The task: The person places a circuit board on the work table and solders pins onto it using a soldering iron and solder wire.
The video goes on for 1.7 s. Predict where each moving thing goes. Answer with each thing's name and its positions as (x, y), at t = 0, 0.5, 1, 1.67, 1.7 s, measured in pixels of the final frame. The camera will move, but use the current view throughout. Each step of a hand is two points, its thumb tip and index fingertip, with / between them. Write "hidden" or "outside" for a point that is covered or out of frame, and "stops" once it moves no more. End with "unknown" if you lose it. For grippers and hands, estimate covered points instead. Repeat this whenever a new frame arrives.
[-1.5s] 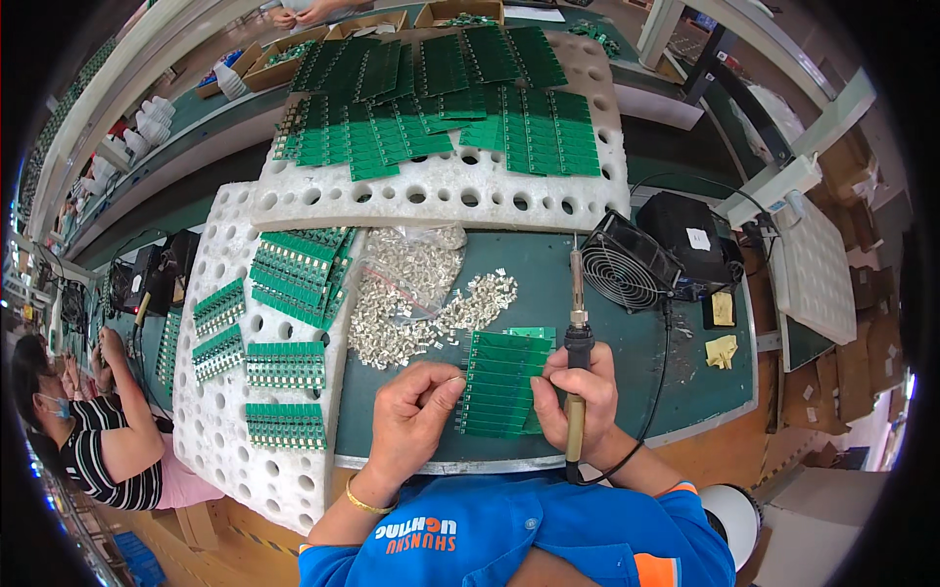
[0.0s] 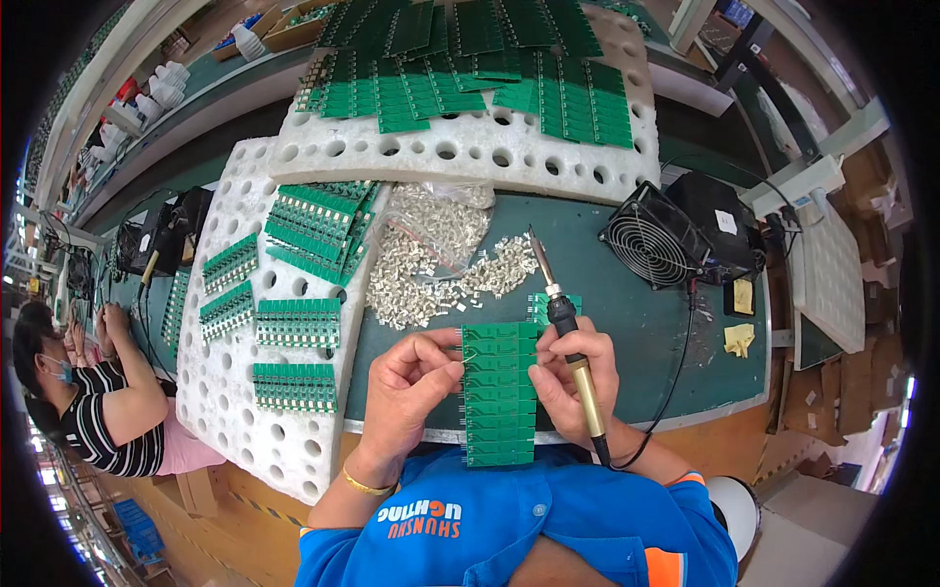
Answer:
green circuit board panel: (499, 393) (497, 412) (494, 429) stops
soldering iron: (567, 330) (559, 347) (578, 368) (585, 406) (585, 406)
left hand: (456, 367)/(447, 371) (443, 387)/(433, 388) (447, 398)/(435, 398) stops
right hand: (527, 369)/(553, 339) (525, 385)/(546, 358) (560, 412)/(567, 384) (598, 414)/(582, 403) (595, 414)/(580, 403)

